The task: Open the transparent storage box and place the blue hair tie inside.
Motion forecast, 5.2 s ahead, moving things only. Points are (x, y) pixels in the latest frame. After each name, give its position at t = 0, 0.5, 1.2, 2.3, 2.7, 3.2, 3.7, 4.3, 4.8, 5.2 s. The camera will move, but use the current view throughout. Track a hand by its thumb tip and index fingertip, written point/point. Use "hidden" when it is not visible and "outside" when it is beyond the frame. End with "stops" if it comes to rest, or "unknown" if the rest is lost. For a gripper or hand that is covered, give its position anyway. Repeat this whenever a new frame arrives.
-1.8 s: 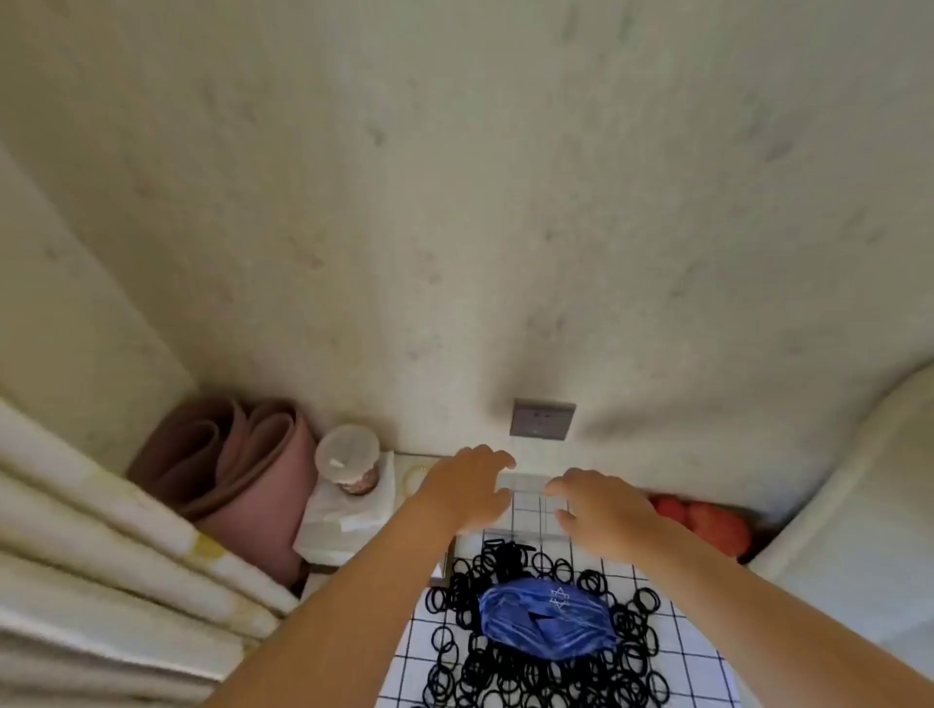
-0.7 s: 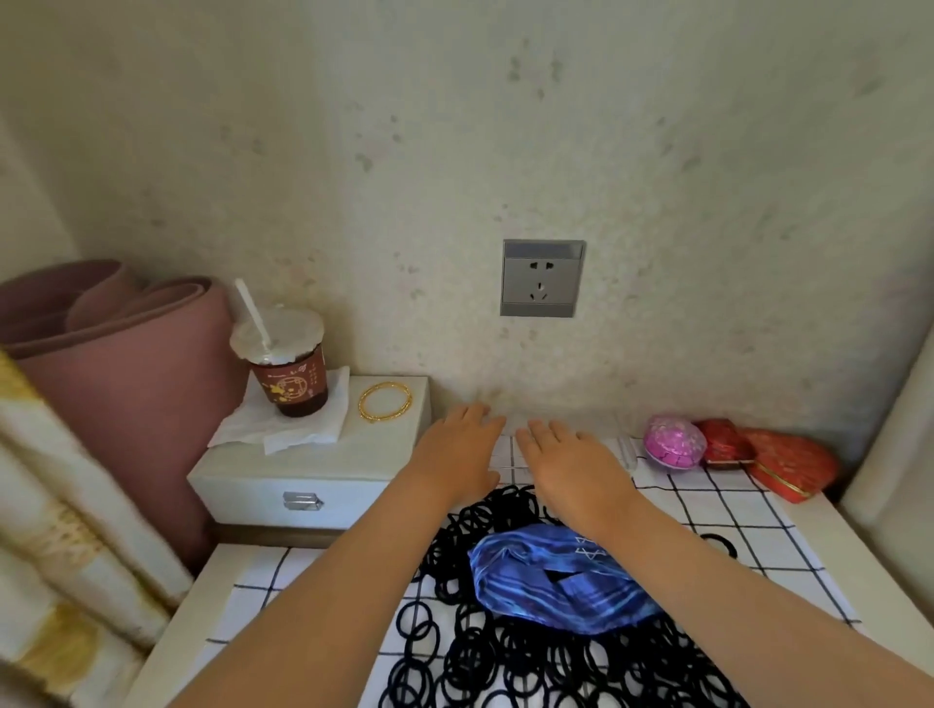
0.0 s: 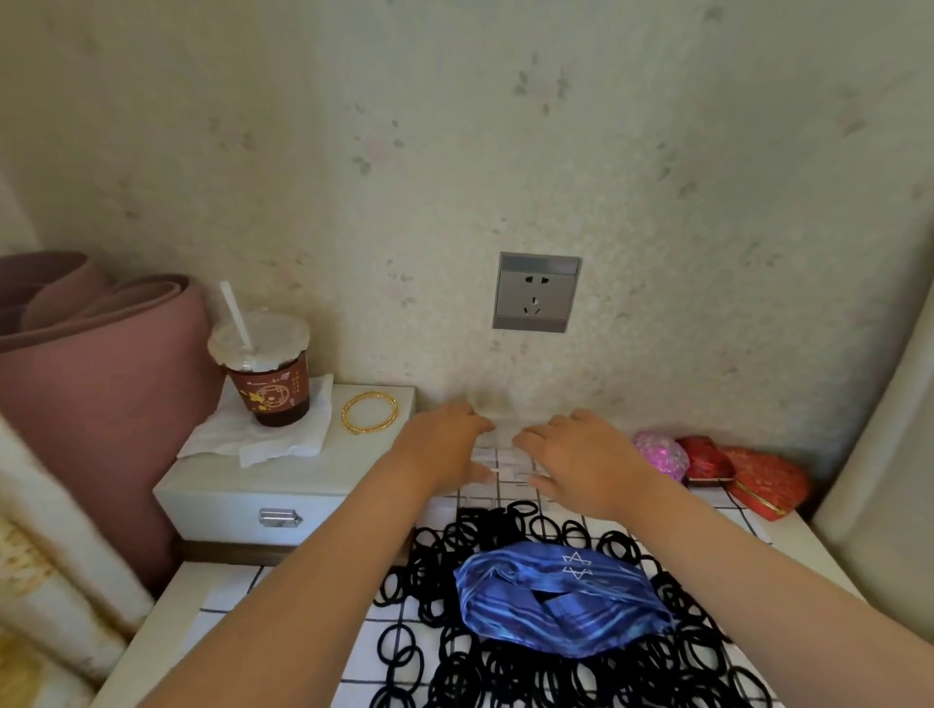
transparent storage box lid: (505, 442) (522, 406) (541, 420) stops
blue fabric hair band: (560, 599) (560, 599) (560, 599) (530, 610) (550, 584) (517, 558) (539, 583) (496, 563) (506, 579) (502, 595)
left hand: (497, 472)/(495, 416) (487, 456)/(504, 446) (491, 489)/(514, 458) (469, 585)/(498, 574) (501, 497)/(537, 477) (503, 477)/(516, 469) (557, 523)/(564, 507) (483, 471)/(500, 487) (508, 565)/(512, 520) (501, 548)/(514, 550)
right hand: (526, 472)/(515, 438) (554, 412)/(548, 380) (586, 499)/(554, 441) (591, 610)/(563, 572) (558, 521)/(549, 555) (550, 486)/(539, 431) (536, 486)/(547, 484) (517, 549)/(508, 539) (525, 563)/(530, 514) (517, 577)/(516, 573)

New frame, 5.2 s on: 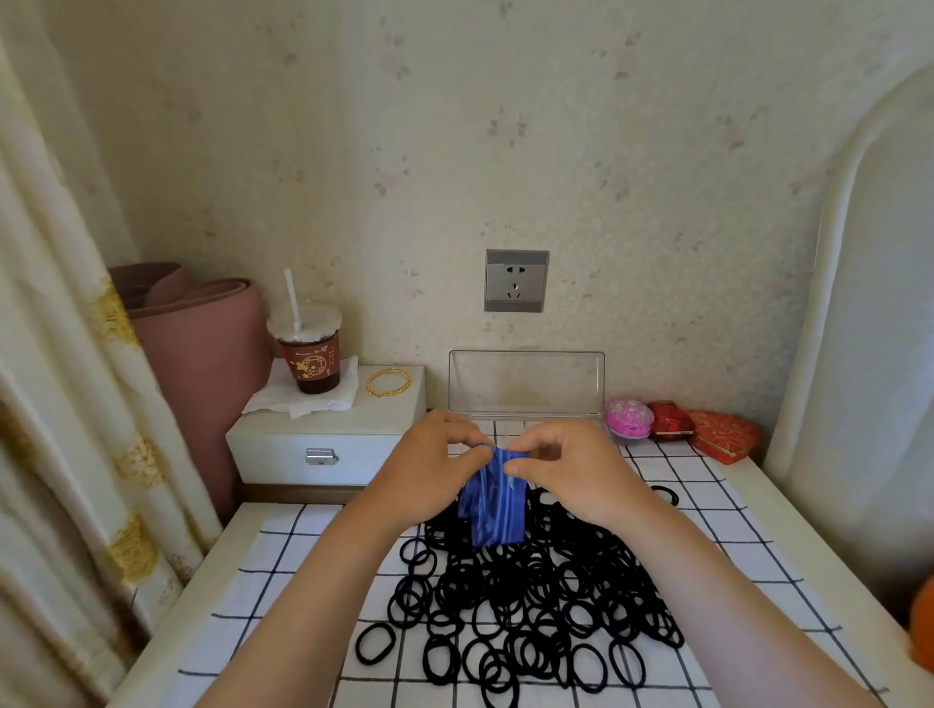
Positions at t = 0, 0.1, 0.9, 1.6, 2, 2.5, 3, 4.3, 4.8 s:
blue fabric hair band: (495, 496) (503, 496) (508, 482) (510, 478) (513, 470) (517, 469) (508, 471) (491, 436) (454, 438)
left hand: (490, 447)/(499, 449) (489, 438)/(499, 450) (488, 446)/(495, 441) (490, 438)/(495, 413) (495, 450)/(504, 443) (504, 435)/(519, 447) (502, 462)/(501, 446) (466, 463)/(460, 426) (460, 476)/(456, 438)
right hand: (502, 466)/(500, 457) (505, 453)/(504, 449) (511, 444)/(500, 433) (509, 443)/(504, 430) (511, 448)/(503, 431) (526, 446)/(507, 436) (509, 459)/(500, 442) (492, 428)/(490, 427) (458, 438)/(467, 442)

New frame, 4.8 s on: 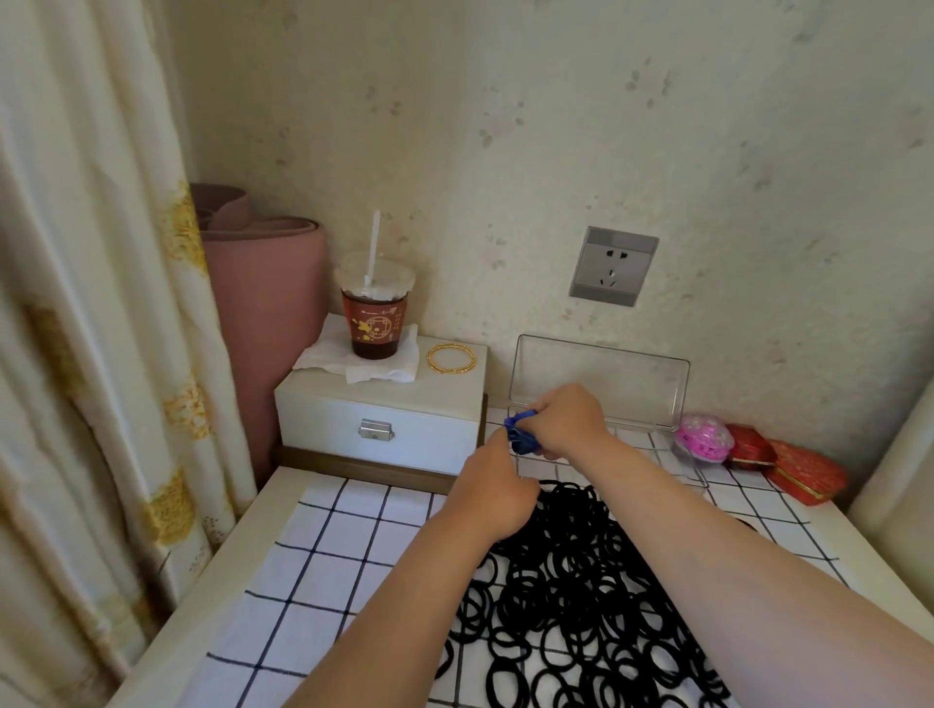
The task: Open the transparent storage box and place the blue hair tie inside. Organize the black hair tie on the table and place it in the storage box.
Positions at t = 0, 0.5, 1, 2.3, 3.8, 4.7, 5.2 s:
left hand: (530, 476)/(526, 433) (530, 487)/(525, 442) (520, 477)/(532, 452) (503, 488)/(525, 473) (513, 470)/(508, 488) (538, 487)/(544, 492) (508, 534)/(520, 522)
right hand: (523, 432)/(530, 438) (525, 417)/(523, 425) (519, 453)/(505, 450) (579, 469)/(546, 470) (557, 493)/(541, 494) (541, 494)/(534, 483) (563, 495)/(556, 483)

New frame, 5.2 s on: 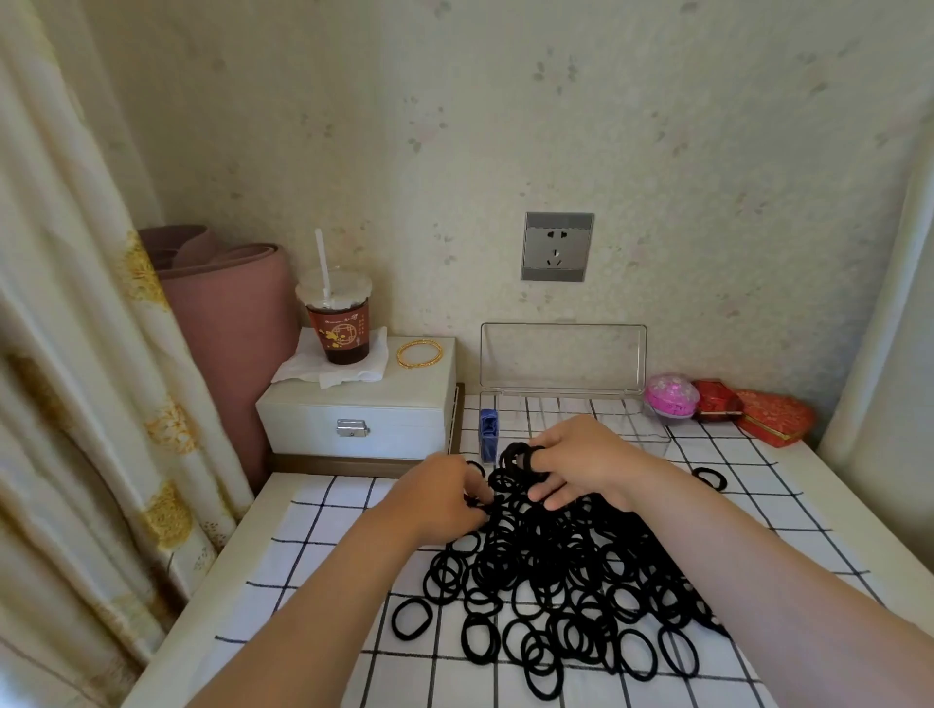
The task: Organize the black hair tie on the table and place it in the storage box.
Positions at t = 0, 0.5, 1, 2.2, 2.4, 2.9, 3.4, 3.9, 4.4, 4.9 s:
bunch of black hair ties: (517, 460) (503, 450) (504, 455) (503, 429) (506, 434) stops
bunch of black hair ties: hidden hidden hidden hidden hidden hidden hidden (534, 491) (536, 475) (505, 475)
left hand: (481, 506)/(494, 494) (495, 455)/(490, 463) (504, 453)/(506, 440) (506, 456)/(507, 435) (506, 462)/(504, 425) (502, 462)/(502, 405) (521, 497)/(531, 465) (504, 489)/(519, 477) (546, 441)/(547, 449) (483, 469)/(486, 470)
right hand: (524, 464)/(522, 454) (512, 453)/(498, 442) (503, 457)/(502, 446) (512, 422)/(525, 429) (518, 420)/(522, 426) (513, 434)/(496, 407) (549, 452)/(547, 458) (553, 489)/(531, 474) (535, 460)/(526, 437) (535, 494)/(511, 460)

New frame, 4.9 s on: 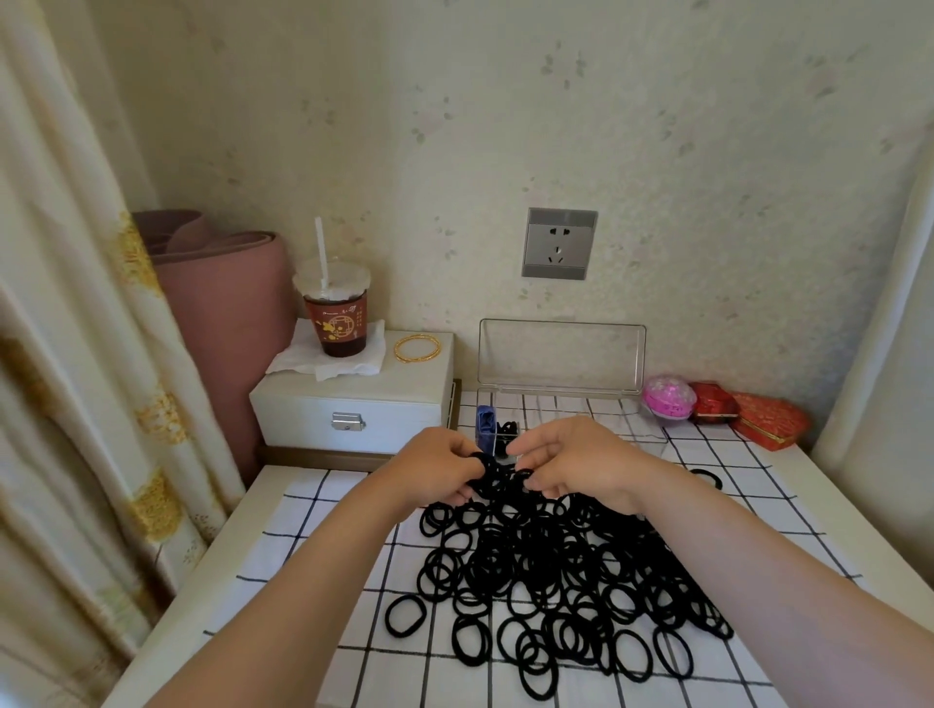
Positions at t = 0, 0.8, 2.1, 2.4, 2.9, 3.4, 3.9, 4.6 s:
bunch of black hair ties: (502, 473) (517, 476) (530, 465) (543, 418) (527, 432) stops
left hand: (480, 466)/(483, 468) (468, 459)/(459, 472) (527, 455)/(524, 446) (490, 414)/(511, 404) (510, 456)/(507, 403) (517, 462)/(510, 406) (512, 446)/(526, 438) (504, 480)/(517, 468)
right hand: (532, 492)/(508, 458) (517, 487)/(509, 487) (533, 461)/(528, 458) (546, 418)/(550, 416) (538, 422)/(543, 427) (536, 414)/(521, 419) (559, 440)/(534, 445) (540, 483)/(553, 486)

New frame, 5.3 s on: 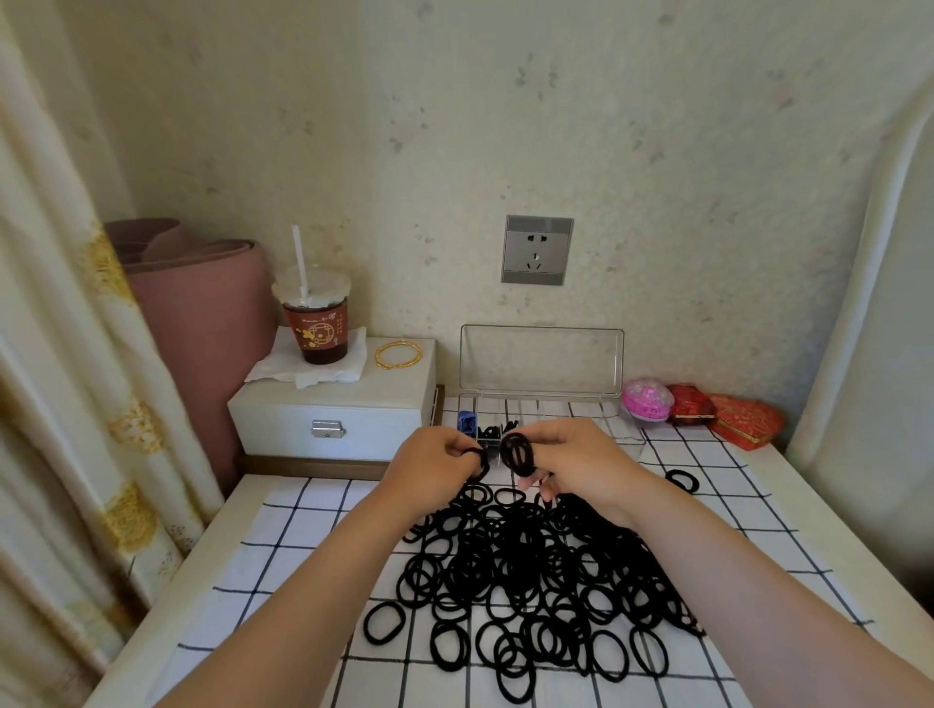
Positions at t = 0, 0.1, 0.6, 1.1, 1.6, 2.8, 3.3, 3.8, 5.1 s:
bunch of black hair ties: (517, 454) (511, 446) (506, 464) (499, 462) (509, 427) (506, 413) (489, 422) stops
left hand: (478, 457)/(491, 456) (487, 457)/(496, 454) (512, 462)/(520, 451) (501, 450)/(493, 442) (469, 450)/(465, 442) (487, 435)/(484, 408) (495, 461)/(487, 436) (490, 462)/(485, 442) (471, 569)/(499, 549)
right hand: (509, 454)/(499, 444) (501, 449)/(494, 432) (508, 457)/(511, 453) (501, 456)/(499, 458) (512, 427)/(513, 425) (504, 414)/(515, 412) (488, 408)/(493, 415) (497, 411)/(483, 407) (517, 570)/(498, 540)

